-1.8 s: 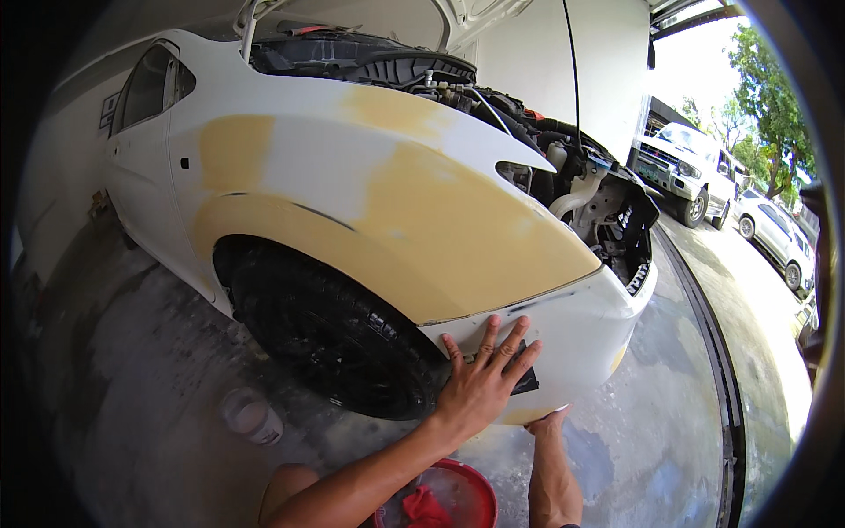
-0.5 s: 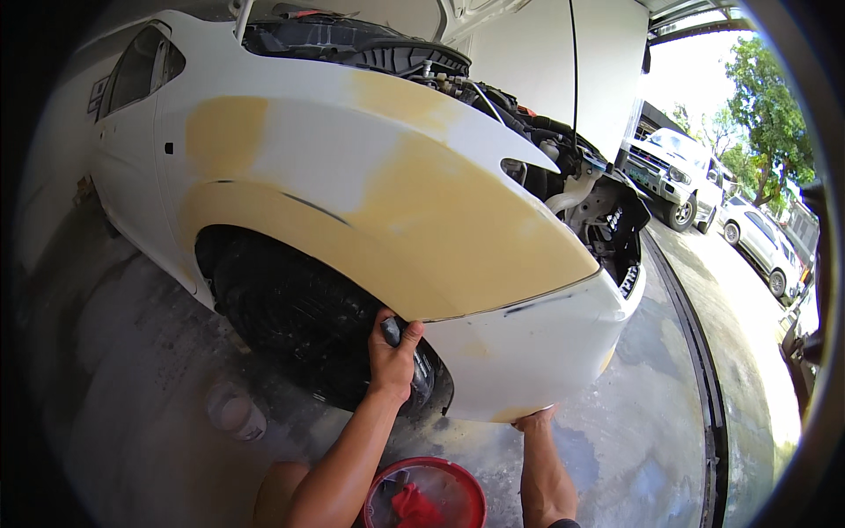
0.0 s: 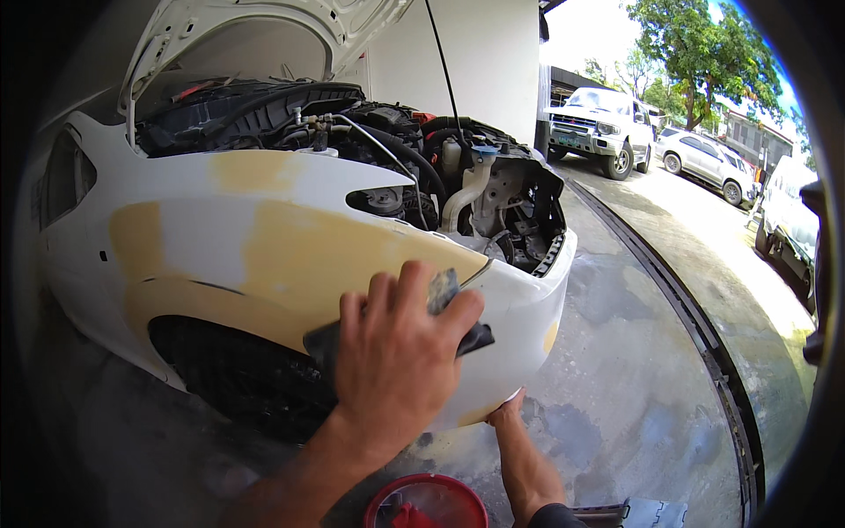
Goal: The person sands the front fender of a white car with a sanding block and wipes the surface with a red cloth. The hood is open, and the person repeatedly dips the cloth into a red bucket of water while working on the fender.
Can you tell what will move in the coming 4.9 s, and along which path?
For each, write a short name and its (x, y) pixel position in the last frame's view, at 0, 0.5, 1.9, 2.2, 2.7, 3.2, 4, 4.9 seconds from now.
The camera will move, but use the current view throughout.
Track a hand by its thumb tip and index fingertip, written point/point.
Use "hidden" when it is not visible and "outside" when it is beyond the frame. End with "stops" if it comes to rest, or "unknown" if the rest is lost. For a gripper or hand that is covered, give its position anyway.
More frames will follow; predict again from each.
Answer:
black sanding block: (396, 337) (462, 184) (459, 191) (480, 263) (421, 355) (425, 357) (432, 362) (436, 370)
left hand: (454, 330)/(452, 304) (476, 271)/(486, 237) (499, 246)/(510, 215) (522, 276)/(525, 262) (468, 333)/(487, 289) (473, 336)/(483, 288) (483, 337)/(483, 288) (485, 337)/(486, 288)

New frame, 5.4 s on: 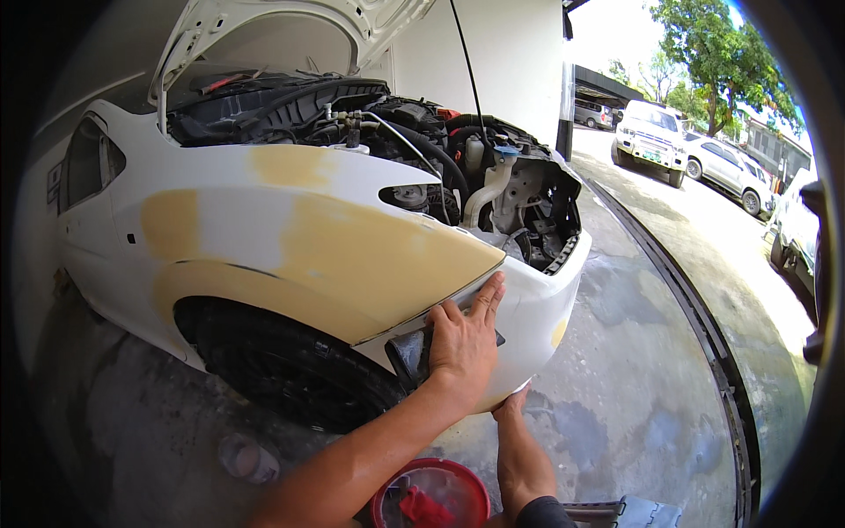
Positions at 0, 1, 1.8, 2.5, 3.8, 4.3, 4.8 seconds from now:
black sanding block: (425, 354) (453, 360) (444, 360) (434, 395) (352, 384) (355, 378) (335, 375)
left hand: (473, 328)/(492, 283) (494, 333)/(496, 284) (490, 336)/(501, 284) (437, 391)/(424, 333) (372, 378)/(350, 340) (358, 339)/(356, 337) (347, 351)/(328, 342)

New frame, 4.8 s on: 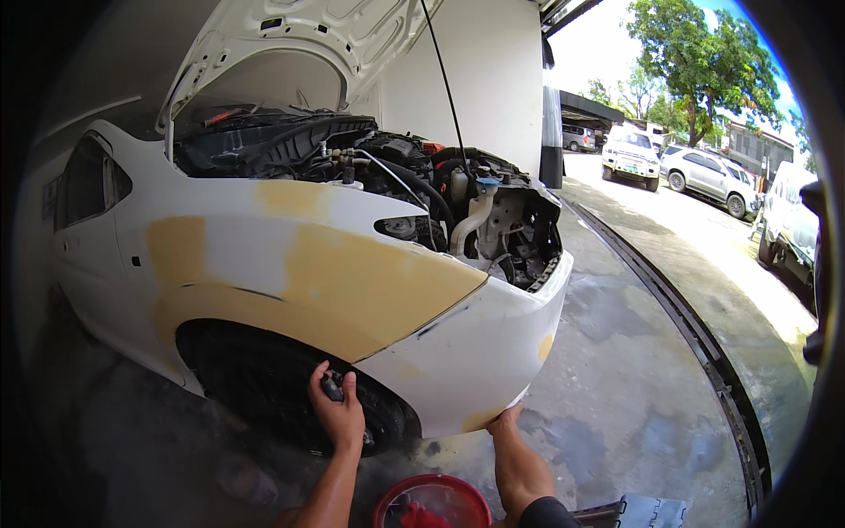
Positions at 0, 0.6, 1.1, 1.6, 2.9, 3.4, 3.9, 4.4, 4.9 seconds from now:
black sanding block: (335, 393) (436, 373) (439, 369) hidden (492, 493) outside outside outside hidden
red cloth: (419, 516) (419, 516) (419, 516) (419, 516) outside outside outside (242, 224) (479, 291)
left hand: (346, 371)/(328, 363) (475, 341)/(474, 302) (491, 363)/(507, 325) unknown
right hand: (522, 395)/(504, 388) (525, 397)/(505, 390) (518, 384)/(508, 394) (534, 405)/(534, 412) (484, 491)/(484, 483) outside outside outside unknown

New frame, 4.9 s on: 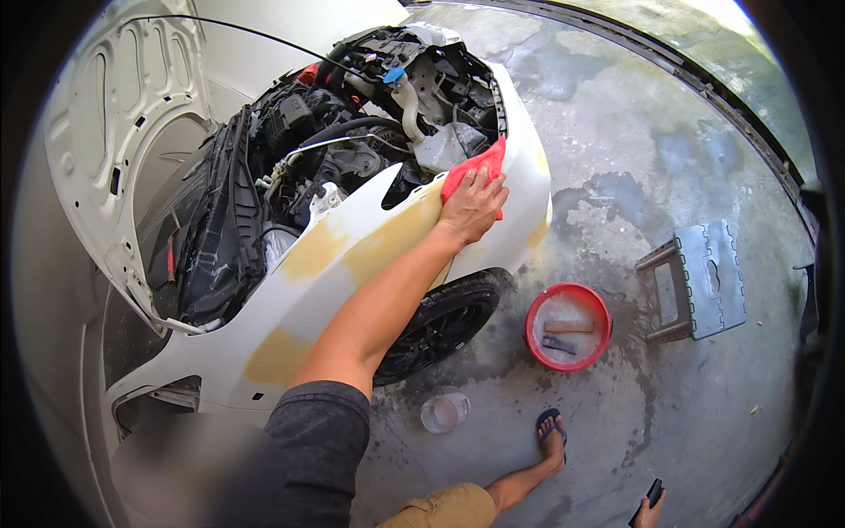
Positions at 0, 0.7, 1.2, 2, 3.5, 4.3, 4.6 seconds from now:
black sanding block: (647, 502) (512, 503) (308, 354) (294, 329) (330, 334) (301, 361) (319, 345)
red cloth: (475, 177) (196, 389) (198, 382) (175, 404) (186, 378) (198, 352) (195, 348)
left hand: (491, 206)/(501, 190) (234, 380)/(237, 374) (262, 334)/(267, 320) (236, 336)/(241, 325) (251, 353)/(260, 334) (263, 340)/(265, 326) (264, 335)/(264, 316)
right hand: (645, 500)/(660, 483) (516, 497)/(527, 491) (290, 361)/(322, 351) (276, 335)/(301, 335) (309, 344)/(335, 344) (296, 348)/(330, 356) (304, 341)/(338, 347)

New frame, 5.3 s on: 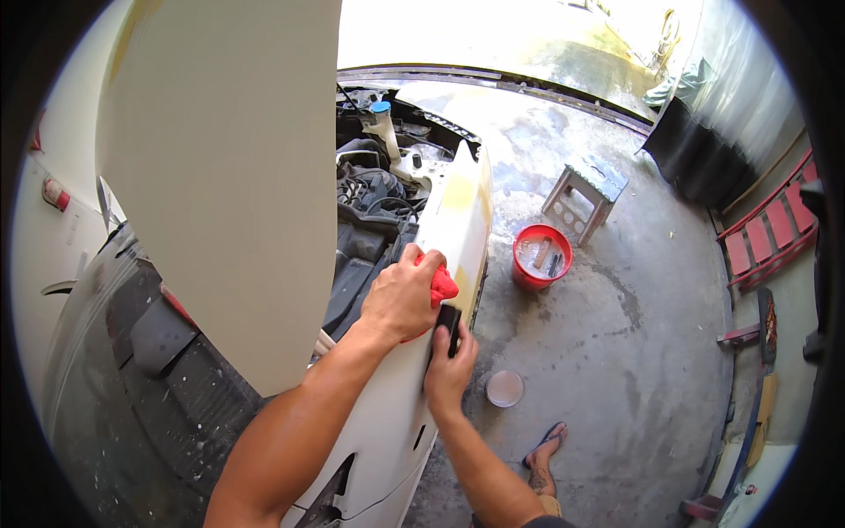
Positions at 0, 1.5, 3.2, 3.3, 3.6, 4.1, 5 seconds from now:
black sanding block: (448, 330) (441, 319) (435, 343) (431, 362) (432, 348) (441, 302) (427, 384)
red cloth: (437, 286) (419, 284) (421, 296) (425, 298) (415, 334) (407, 351) (413, 316)
left hand: (434, 300)/(437, 266) (419, 292)/(424, 258) (418, 307)/(427, 277) (418, 312)/(428, 282) (394, 344)/(406, 312) (399, 379)/(403, 350) (410, 319)/(413, 307)
right hand: (446, 306)/(465, 304) (429, 321)/(457, 306) (418, 350)/(442, 329) (415, 363)/(438, 341) (418, 347)/(441, 328) (427, 315)/(449, 296) (411, 386)/(436, 361)

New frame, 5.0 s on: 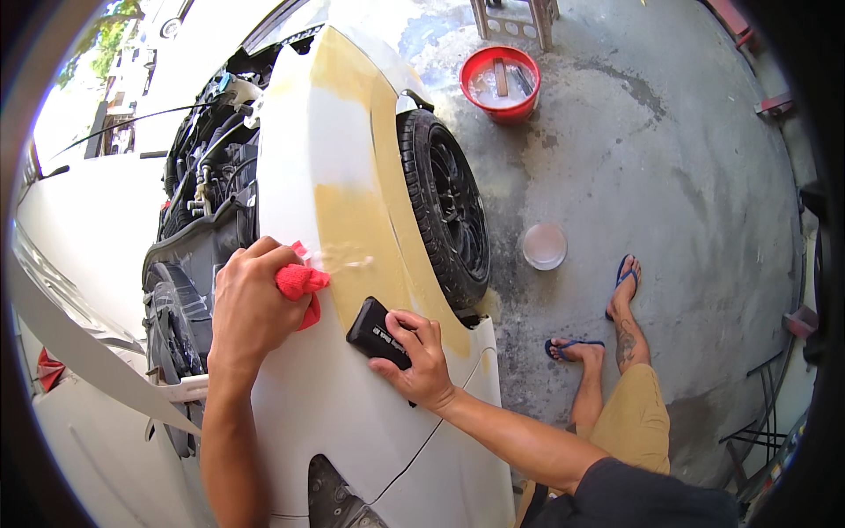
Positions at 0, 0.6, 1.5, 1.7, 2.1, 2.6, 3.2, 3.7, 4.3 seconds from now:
black sanding block: (382, 335) (383, 264) (360, 210) (386, 328) (371, 267) (375, 288) (388, 232) (383, 272) (373, 301)
red cloth: (301, 282) (305, 257) (282, 240) (285, 242) (289, 244) (288, 245) (292, 245) (295, 246) (286, 237)
left hand: (299, 289)/(293, 274) (313, 261)/(299, 244) (280, 242)/(269, 226) (281, 240)/(269, 224) (286, 245)/(274, 226) (290, 242)/(276, 224) (296, 245)/(282, 228) (301, 244)/(285, 227) (283, 241)/(270, 222)
right hand: (360, 349)/(380, 302) (382, 288)/(389, 246) (381, 259)/(358, 250) (398, 303)/(371, 307) (393, 286)/(355, 265) (386, 305)/(359, 272) (392, 268)/(394, 229) (374, 292)/(385, 251) (360, 305)/(366, 258)

